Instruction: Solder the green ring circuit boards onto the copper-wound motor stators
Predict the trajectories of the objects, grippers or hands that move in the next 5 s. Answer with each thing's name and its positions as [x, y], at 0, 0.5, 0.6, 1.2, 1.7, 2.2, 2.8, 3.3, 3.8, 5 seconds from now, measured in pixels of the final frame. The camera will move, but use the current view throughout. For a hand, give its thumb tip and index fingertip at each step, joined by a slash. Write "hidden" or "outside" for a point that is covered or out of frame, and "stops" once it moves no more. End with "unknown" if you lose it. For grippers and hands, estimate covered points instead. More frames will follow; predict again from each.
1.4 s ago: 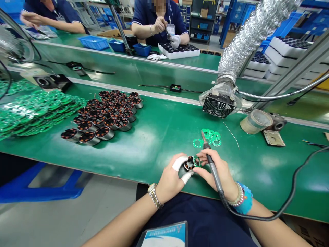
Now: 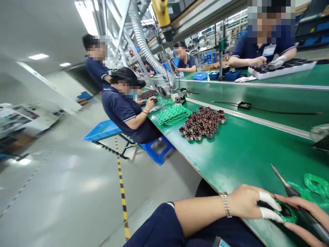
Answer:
soldering iron: hidden hidden hidden outside outside outside [309, 243] outside outside outside
copper-wound motor stator: [284, 215] [288, 216] [287, 216] [281, 223] [286, 225] [286, 224] [281, 223] [285, 225] [286, 225] [288, 226]
green ring circuit board: [285, 212] [288, 214] [288, 214] [284, 222] [289, 224] [288, 224] [282, 220] [286, 224] [287, 224] [289, 224]
left hand: [285, 227]/[284, 213] [287, 227]/[285, 213] [287, 228]/[285, 213] [272, 234]/[275, 211] [264, 218]/[267, 219] [274, 221]/[274, 223] [285, 222]/[276, 217] [278, 217]/[270, 216] [275, 215]/[270, 216] [272, 214]/[270, 210]

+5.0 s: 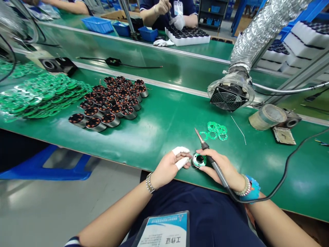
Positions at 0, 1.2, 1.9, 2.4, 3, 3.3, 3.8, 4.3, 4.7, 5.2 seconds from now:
soldering iron: [214, 163] [231, 177] [240, 183] [215, 167] [216, 169] [218, 169] [224, 175] [242, 189] [241, 190] [280, 160]
left hand: [190, 160]/[190, 157] [197, 164]/[194, 165] [196, 165]/[194, 166] [196, 165]/[193, 165] [197, 168]/[196, 169] [203, 166]/[200, 168] [198, 167]/[195, 168] [196, 167]/[194, 168] stops
right hand: [201, 167]/[199, 155] [219, 174]/[215, 166] [223, 177]/[215, 173] [204, 170]/[200, 158] [203, 169]/[204, 157] [208, 164]/[203, 158] [211, 170]/[206, 166] [225, 183]/[217, 178] [226, 183]/[217, 179] [264, 150]/[262, 143]

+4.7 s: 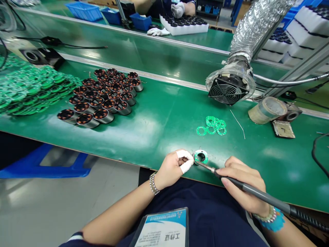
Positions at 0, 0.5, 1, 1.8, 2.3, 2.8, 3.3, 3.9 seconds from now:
soldering iron: [241, 185] [280, 153] [231, 163] [217, 163] stops
left hand: [194, 163]/[192, 164] [193, 163]/[192, 165] [195, 168]/[193, 162] [192, 159]/[192, 163] [193, 159]/[193, 165] [191, 162]/[190, 162] [188, 169]/[197, 161] [190, 157]/[193, 157]
right hand: [224, 178]/[215, 174] [264, 144]/[263, 136] [216, 161]/[218, 148] [202, 162]/[203, 150] [202, 162]/[203, 151] [202, 162]/[202, 151] [202, 162]/[202, 153] [202, 165]/[203, 150]

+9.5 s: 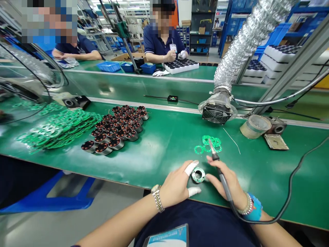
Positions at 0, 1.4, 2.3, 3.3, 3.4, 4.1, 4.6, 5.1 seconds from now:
soldering iron: [222, 175] [225, 156] [218, 171] [221, 181] [231, 183] [235, 180] stops
copper-wound motor stator: [198, 176] [157, 99] stops
green ring circuit board: [198, 174] [157, 97] stops
copper-wound motor stator: hidden [127, 134] [176, 170] [191, 178] [189, 177] [187, 175] stops
green ring circuit board: hidden [219, 147] [211, 164] [206, 173] stops
left hand: [198, 189]/[200, 167] [134, 137]/[131, 130] [177, 182]/[178, 165] [190, 185]/[195, 173] [189, 184]/[194, 172] [186, 181]/[192, 171] unknown
right hand: [209, 174]/[209, 163] [218, 156]/[217, 148] [210, 168]/[209, 161] [212, 178]/[209, 175] [219, 178]/[215, 175] [223, 180]/[218, 176] [222, 179]/[218, 176] [224, 178]/[221, 175]

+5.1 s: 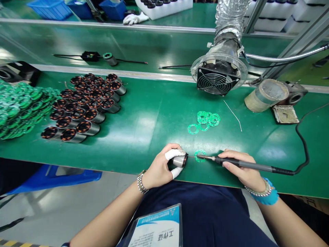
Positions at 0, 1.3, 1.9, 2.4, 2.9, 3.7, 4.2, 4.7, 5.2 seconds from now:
soldering iron: [239, 163] [234, 163] [228, 157] [207, 158] [217, 156] [218, 159] [211, 161] [209, 162] [203, 164]
copper-wound motor stator: [180, 160] [191, 157] [190, 157] [189, 160] [191, 158] [192, 159] [192, 161] [192, 160] [189, 161]
green ring circuit board: [200, 156] [210, 156] [206, 150] [192, 158] [193, 157] [193, 157] [193, 158] [194, 157] [191, 158]
left hand: [180, 166]/[185, 156] [195, 169]/[192, 150] [196, 168]/[192, 150] [193, 166]/[190, 156] [192, 167]/[192, 160] [194, 166]/[193, 151] [194, 168]/[194, 151] [187, 157]/[186, 157] [190, 160]/[186, 159]
right hand: [223, 162]/[219, 158] [210, 162]/[214, 145] [201, 157]/[214, 136] [189, 169]/[188, 150] [202, 156]/[201, 142] [204, 153]/[201, 144] [198, 161]/[195, 150] [195, 163]/[194, 151] [193, 158]/[185, 156]

